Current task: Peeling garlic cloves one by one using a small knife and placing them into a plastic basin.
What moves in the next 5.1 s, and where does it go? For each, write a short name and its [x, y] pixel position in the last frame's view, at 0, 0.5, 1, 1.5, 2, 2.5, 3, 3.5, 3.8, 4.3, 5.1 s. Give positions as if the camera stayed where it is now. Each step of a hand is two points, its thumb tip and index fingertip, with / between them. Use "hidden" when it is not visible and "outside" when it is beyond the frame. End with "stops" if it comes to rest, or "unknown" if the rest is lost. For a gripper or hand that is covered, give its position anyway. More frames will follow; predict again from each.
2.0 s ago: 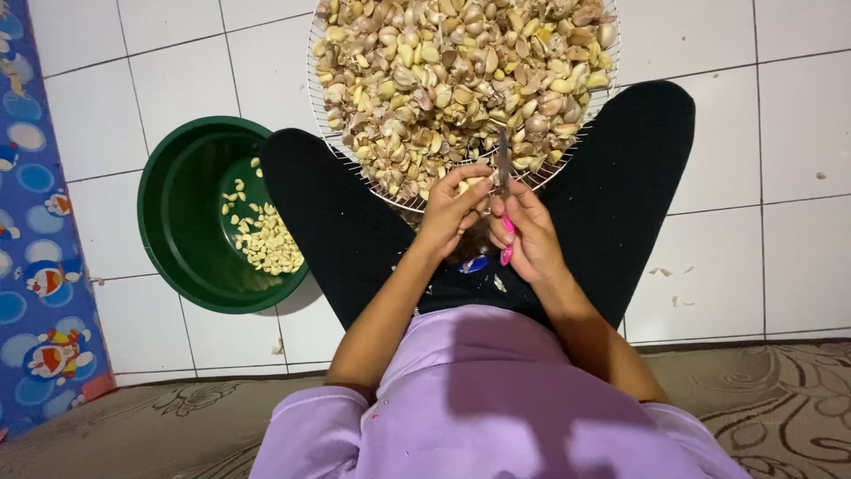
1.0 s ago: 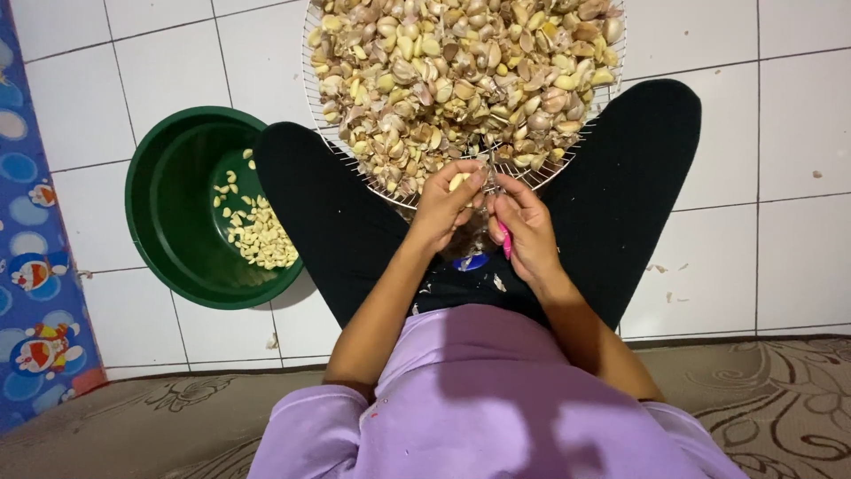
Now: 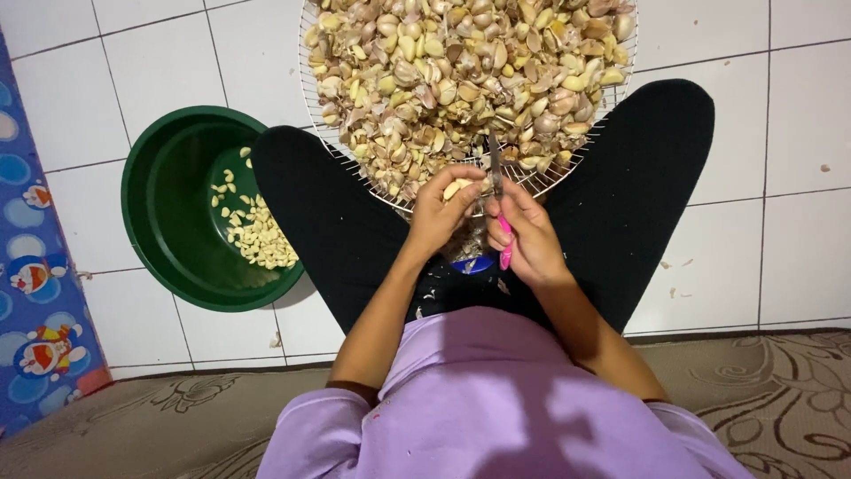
small knife with pink handle: [500, 200] [524, 197] [467, 247] [504, 206] [501, 204] [503, 204] [499, 216] [498, 214] [511, 195] [511, 201] [479, 213]
handful of garlic cloves: [459, 188] [443, 202] [453, 195] [463, 187] [472, 199] [453, 183] [457, 187] [458, 198] [458, 202] [466, 205] [452, 225]
left hand: [478, 186]/[480, 172] [447, 172]/[452, 167] [451, 154]/[452, 153] [476, 180]/[482, 168] [480, 186]/[487, 178] [476, 175]/[474, 162] [479, 181]/[478, 169] [477, 183]/[480, 169] [461, 175]/[469, 166] [471, 178]/[487, 171] [467, 188]/[466, 193]
right hand: [508, 200]/[496, 175] [537, 195]/[524, 177] [455, 260]/[465, 258] [511, 196]/[502, 171] [505, 200]/[498, 175] [506, 195]/[502, 170] [499, 201]/[495, 174] [503, 196]/[505, 167] [520, 196]/[513, 165] [524, 201]/[506, 178] [472, 230]/[483, 188]

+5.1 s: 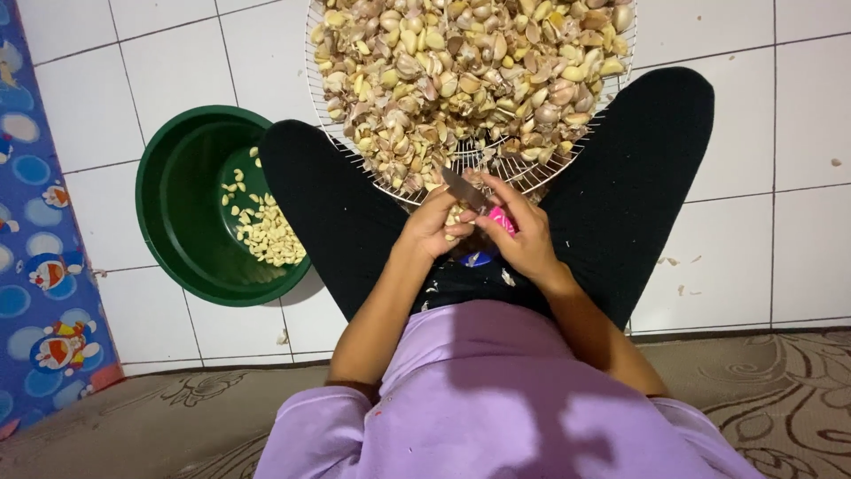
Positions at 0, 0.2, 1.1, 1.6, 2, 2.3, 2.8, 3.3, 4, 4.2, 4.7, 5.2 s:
small knife with pink handle: [481, 204] [481, 208] [520, 190] [480, 201] [479, 200] [491, 214] [495, 204] [515, 191] [449, 254] [449, 255] [450, 242] [452, 243]
handful of garlic cloves: [455, 217] [455, 221] [463, 199] [460, 206] [461, 211] [459, 199] [462, 190] [456, 199] [268, 239] hidden hidden hidden
left hand: [470, 180]/[469, 185] [471, 192]/[467, 193] [469, 191]/[476, 180] [465, 191]/[473, 186] [464, 191]/[472, 188] [460, 186]/[464, 177] [465, 176]/[472, 181] [459, 182]/[472, 168] [251, 215]/[249, 230] [245, 214]/[256, 217] [452, 133]/[471, 124] [481, 129]/[481, 129]
right hand: [475, 220]/[486, 179] [477, 224]/[482, 189] [526, 182]/[520, 161] [484, 215]/[487, 176] [482, 216]/[486, 181] [495, 204]/[487, 177] [500, 198]/[491, 173] [527, 192]/[509, 171] [456, 269]/[457, 263] [459, 269]/[467, 264] [455, 255]/[435, 217] [456, 251]/[438, 231]

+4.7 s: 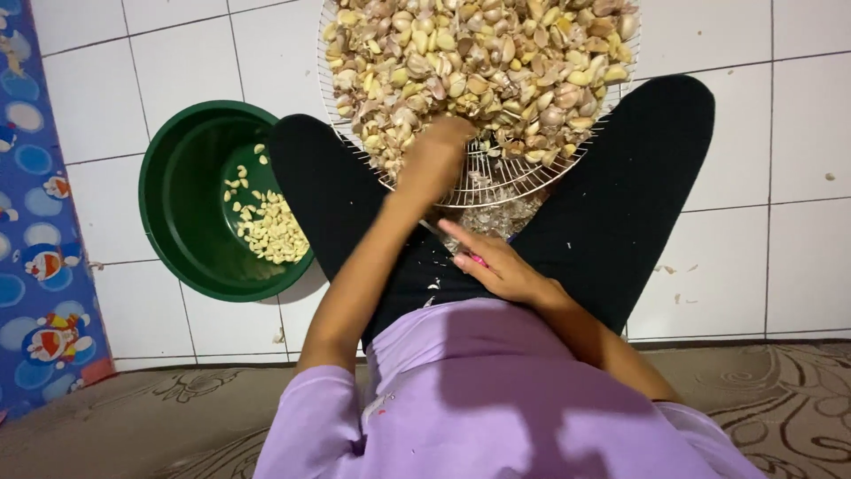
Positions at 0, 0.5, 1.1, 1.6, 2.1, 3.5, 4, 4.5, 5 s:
small knife with pink handle: [455, 245] [457, 246] [454, 244] [456, 235] [516, 206] [516, 204] [472, 243] [504, 204] [513, 193]
handful of garlic cloves: hidden hidden hidden hidden [490, 158] [486, 171] [479, 175] [472, 179] [486, 181]
left hand: [458, 137]/[478, 128] [487, 134]/[487, 134] [463, 139]/[476, 129] [477, 136]/[484, 120] [486, 158]/[488, 153] [466, 163]/[475, 153] [481, 158]/[480, 152] [490, 184]/[487, 167] [482, 169]/[494, 158]
right hand: [459, 259]/[440, 220] [460, 254]/[443, 234] [457, 255]/[444, 236] [458, 249]/[446, 228] [524, 187]/[524, 155] [521, 195]/[513, 169] [456, 257]/[463, 250] [503, 201]/[507, 166] [520, 197]/[506, 173]

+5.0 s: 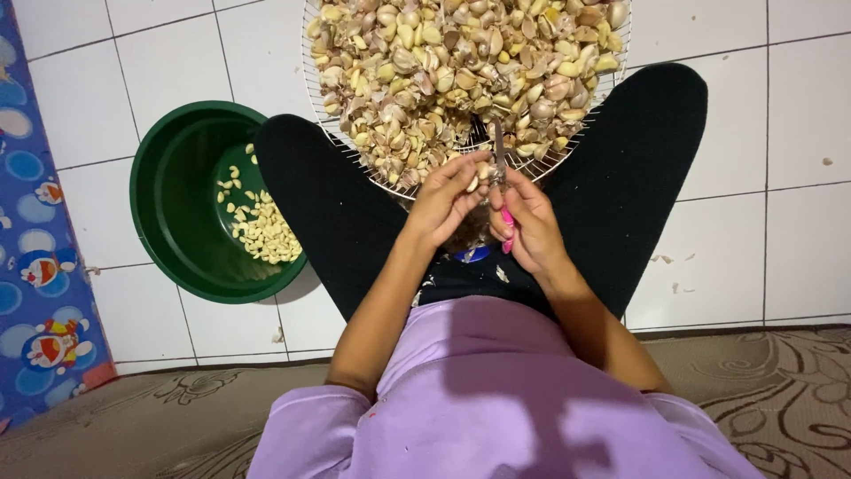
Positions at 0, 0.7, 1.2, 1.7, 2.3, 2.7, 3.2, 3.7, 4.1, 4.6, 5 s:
small knife with pink handle: [504, 188] [499, 211] [508, 200] [499, 188] [493, 199] [513, 198] [478, 183] [450, 238] [460, 246] [455, 244] [473, 219]
handful of garlic cloves: [477, 177] [473, 178] [476, 171] [478, 169] [473, 174] [467, 176] [455, 179] [447, 159] [441, 142] [455, 149] [465, 154]
left hand: [472, 164]/[484, 153] [469, 166]/[475, 153] [479, 169]/[482, 157] [468, 166]/[477, 157] [468, 167]/[472, 159] [471, 180]/[468, 159] [465, 176]/[457, 163] [456, 154]/[458, 147] [437, 130]/[446, 123] [454, 133]/[458, 127] [486, 160]/[480, 140]
right hand: [511, 191]/[497, 167] [504, 202]/[499, 173] [510, 187]/[514, 155] [507, 193]/[497, 162] [494, 193]/[492, 164] [516, 183]/[517, 152] [484, 204]/[490, 170] [448, 265]/[441, 224] [451, 262]/[455, 250] [450, 252]/[455, 253] [462, 235]/[470, 187]

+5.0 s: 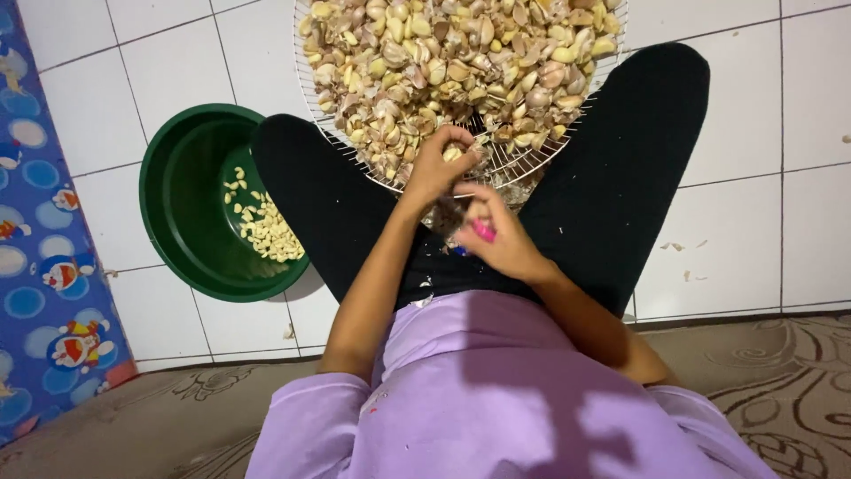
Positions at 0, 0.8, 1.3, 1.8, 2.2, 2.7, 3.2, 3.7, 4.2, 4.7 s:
small knife with pink handle: [465, 218] [503, 192] [471, 186] [490, 186] [507, 183] [489, 190] [487, 190] [456, 241] [486, 225] [502, 203]
handful of garlic cloves: [457, 153] [439, 176] [438, 180] [459, 170] [458, 179] [458, 177] [461, 183] [468, 178] [475, 173] [483, 168]
left hand: [478, 158]/[472, 138] [460, 173]/[455, 155] [461, 177]/[457, 167] [461, 163]/[462, 157] [472, 183]/[469, 160] [464, 181]/[464, 163] [454, 161]/[470, 155] [444, 135]/[451, 130] [503, 151]/[505, 144] [478, 169]/[483, 163]
right hand: [455, 235]/[461, 186] [504, 181]/[501, 149] [477, 206]/[478, 171] [498, 190]/[487, 162] [518, 179]/[508, 154] [496, 192]/[486, 163] [495, 197]/[483, 166] [450, 275]/[441, 224] [463, 238]/[463, 225] [504, 193]/[498, 161]

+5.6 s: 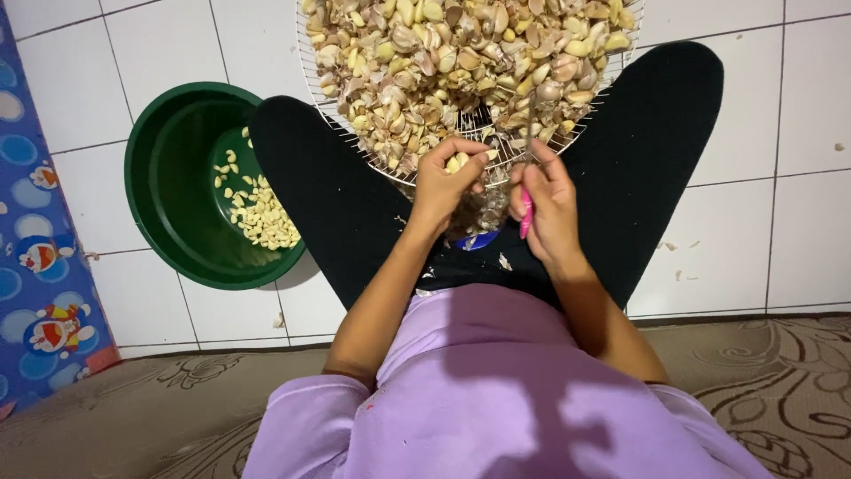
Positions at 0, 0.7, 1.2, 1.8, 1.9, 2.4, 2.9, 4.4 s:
small knife with pink handle: [528, 170] [509, 177] [493, 213] [519, 191] [519, 189] [495, 170] [512, 174] [510, 174]
handful of garlic cloves: [460, 162] [480, 159] [462, 156] [482, 136] [477, 144] [457, 161] [471, 157] [473, 156]
left hand: [485, 157]/[484, 147] [484, 159]/[488, 146] [476, 115]/[482, 109] [503, 133]/[501, 122] [498, 144]/[497, 134] [483, 163]/[481, 156] [471, 151]/[478, 142] [474, 162]/[482, 143]
right hand: [532, 169]/[532, 140] [515, 180]/[508, 151] [465, 244]/[466, 202] [528, 176]/[531, 138] [526, 177]/[528, 135] [497, 189]/[500, 155] [522, 177]/[506, 149] [520, 175]/[506, 150]

